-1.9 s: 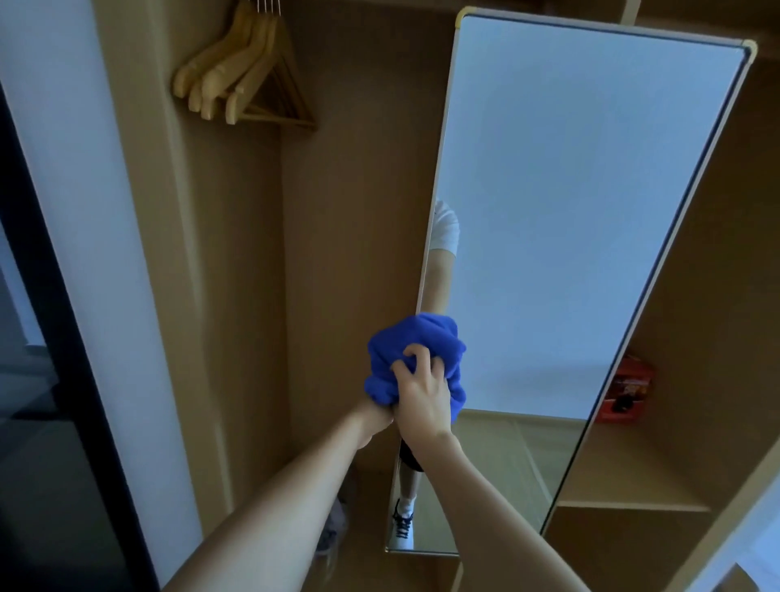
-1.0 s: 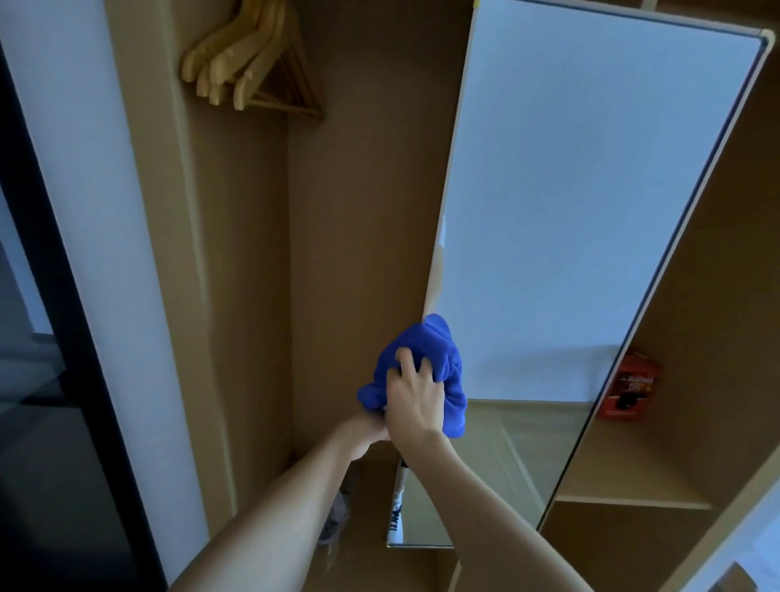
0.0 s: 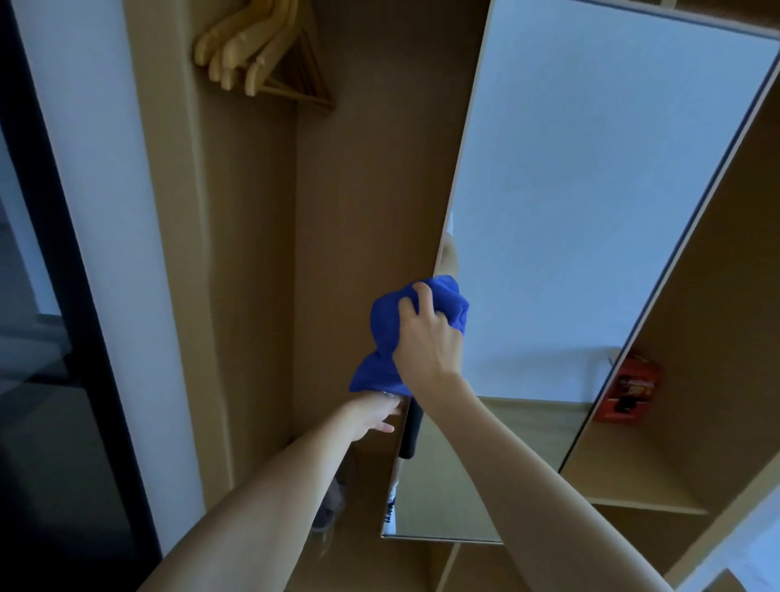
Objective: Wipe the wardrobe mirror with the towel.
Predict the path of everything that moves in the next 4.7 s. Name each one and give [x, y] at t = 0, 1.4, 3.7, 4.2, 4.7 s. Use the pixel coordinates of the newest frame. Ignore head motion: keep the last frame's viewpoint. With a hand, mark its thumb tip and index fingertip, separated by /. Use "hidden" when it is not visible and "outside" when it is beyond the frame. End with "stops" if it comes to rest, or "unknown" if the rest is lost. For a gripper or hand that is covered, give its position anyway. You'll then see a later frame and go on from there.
blue towel: [412, 327] [425, 352] hidden [417, 428] [430, 371]
left hand: [404, 394]/[407, 389] [441, 338]/[430, 318] unknown
right hand: [412, 342]/[407, 312] [428, 241]/[419, 240] [427, 266]/[437, 278] [434, 274]/[440, 289] [422, 283]/[426, 301]

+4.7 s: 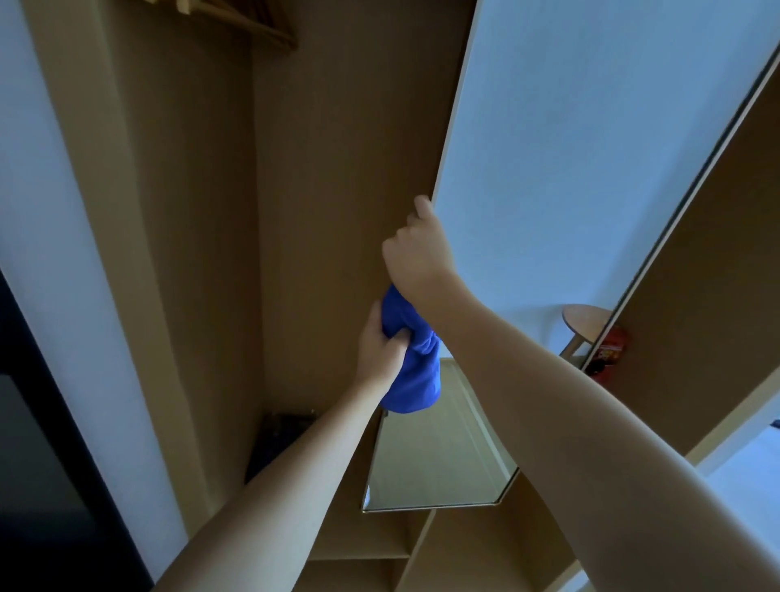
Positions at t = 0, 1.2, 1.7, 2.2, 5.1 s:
blue towel: [413, 352] [387, 438] [393, 415] [384, 450] hidden
left hand: [409, 328]/[407, 303] [385, 433]/[375, 403] [395, 401]/[383, 382] [389, 446]/[374, 418] unknown
right hand: [405, 256]/[409, 276] [389, 312]/[393, 328] [389, 323]/[393, 339] [384, 338]/[387, 352] [368, 442]/[369, 428]

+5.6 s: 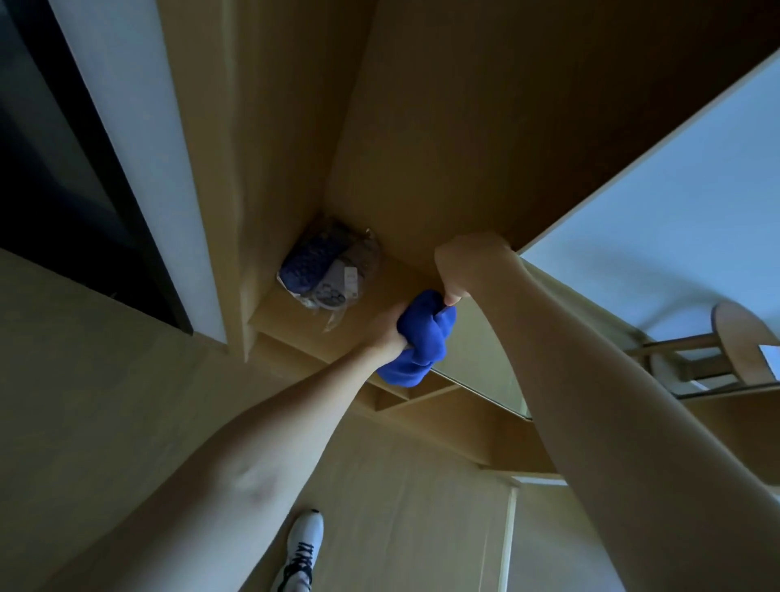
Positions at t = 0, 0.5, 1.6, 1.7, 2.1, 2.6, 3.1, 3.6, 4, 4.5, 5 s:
blue towel: hidden [416, 366] [419, 372] [423, 373] [415, 373] [452, 390] [441, 381] [456, 389] [487, 401] [522, 415] [518, 414]
right hand: [446, 304]/[461, 288] [451, 296]/[457, 281] [414, 375]/[398, 391] [419, 372]/[408, 378] [405, 379]/[407, 367] [458, 388]/[455, 385] [441, 380]/[449, 377] [456, 391]/[453, 387] [491, 396]/[491, 395] [525, 407]/[524, 409] [523, 413]/[519, 411]

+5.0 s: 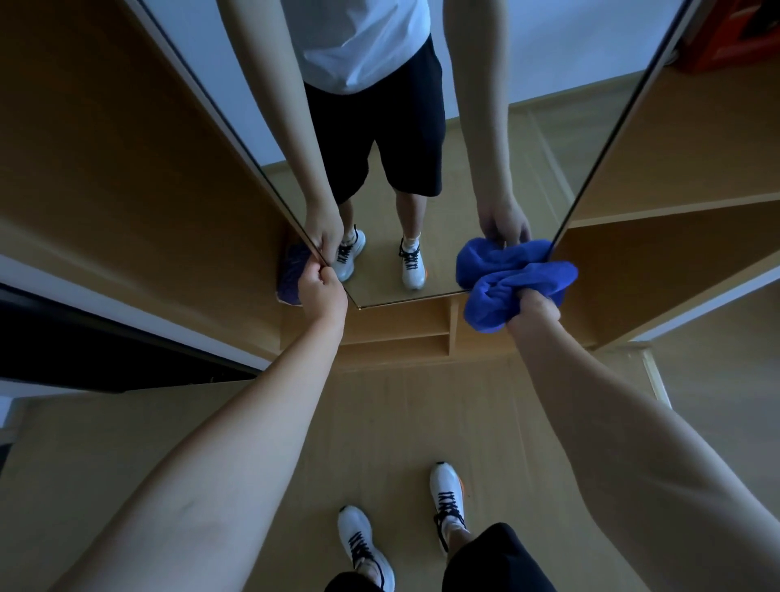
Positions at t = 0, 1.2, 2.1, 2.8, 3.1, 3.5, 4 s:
blue towel: [517, 292] [505, 293] [615, 161] [672, 38] outside outside hidden
left hand: [322, 273]/[330, 256] [322, 272]/[328, 255] [316, 255]/[310, 241] [283, 189]/[270, 184] [205, 92]/[175, 56] [162, 9]/outside outside
right hand: [518, 289]/[520, 287] [505, 294]/[508, 288] [617, 187]/[637, 162] [666, 73]/[718, 18] outside outside unknown

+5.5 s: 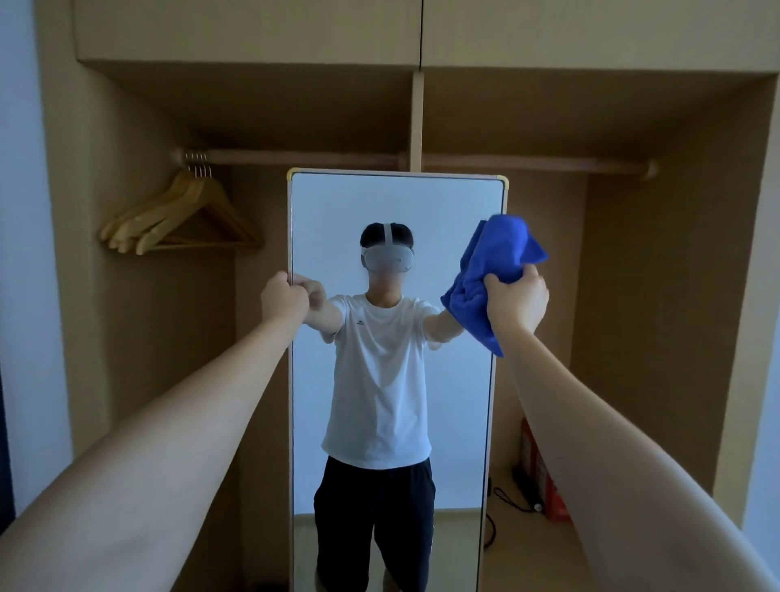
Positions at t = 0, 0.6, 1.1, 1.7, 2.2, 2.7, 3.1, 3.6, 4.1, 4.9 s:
blue towel: [497, 275] [497, 205] [497, 215] [494, 190] [454, 183] [437, 182] [438, 197] [375, 195] [355, 196] [334, 227]
left hand: [291, 296]/[299, 289] [292, 258]/[298, 256] [291, 269]/[299, 263] [281, 249]/[292, 257] [284, 252]/[291, 253] [282, 253]/[293, 255] [283, 256]/[296, 263] [290, 258]/[297, 262] [288, 265]/[298, 267] [282, 291]/[295, 281]
right hand: [492, 279]/[504, 280] [500, 201]/[511, 199] [502, 217]/[515, 214] [486, 183]/[476, 164] [436, 193]/[428, 170] [382, 187]/[377, 170] [392, 183]/[382, 174] [320, 176]/[315, 170] [294, 177]/[287, 172] [289, 224]/[287, 222]

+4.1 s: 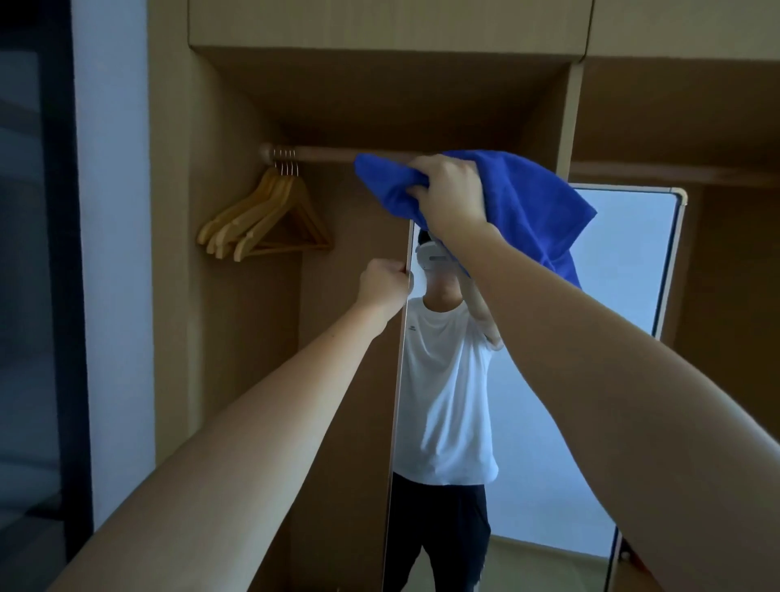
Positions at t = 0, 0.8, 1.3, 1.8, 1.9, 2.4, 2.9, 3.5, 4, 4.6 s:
blue towel: [490, 207] [464, 242] [454, 287] [452, 358] [446, 359] [447, 394] [428, 359] [421, 417] [439, 490] [403, 482]
left hand: [400, 281]/[411, 285] [392, 310]/[400, 298] [387, 312]/[404, 301] [385, 321]/[399, 315] [387, 321]/[402, 318] [391, 361]/[405, 357] [384, 381]/[401, 382] [384, 397]/[402, 396] [384, 403]/[398, 407] [380, 434]/[396, 428]
right hand: [421, 182]/[410, 176] [412, 237]/[408, 234] [414, 264]/[412, 265] [412, 346]/[405, 325] [411, 336]/[404, 319] [414, 371]/[408, 356] [412, 309]/[403, 296] [428, 376]/[412, 350] [412, 456]/[402, 449] [402, 443]/[395, 423]

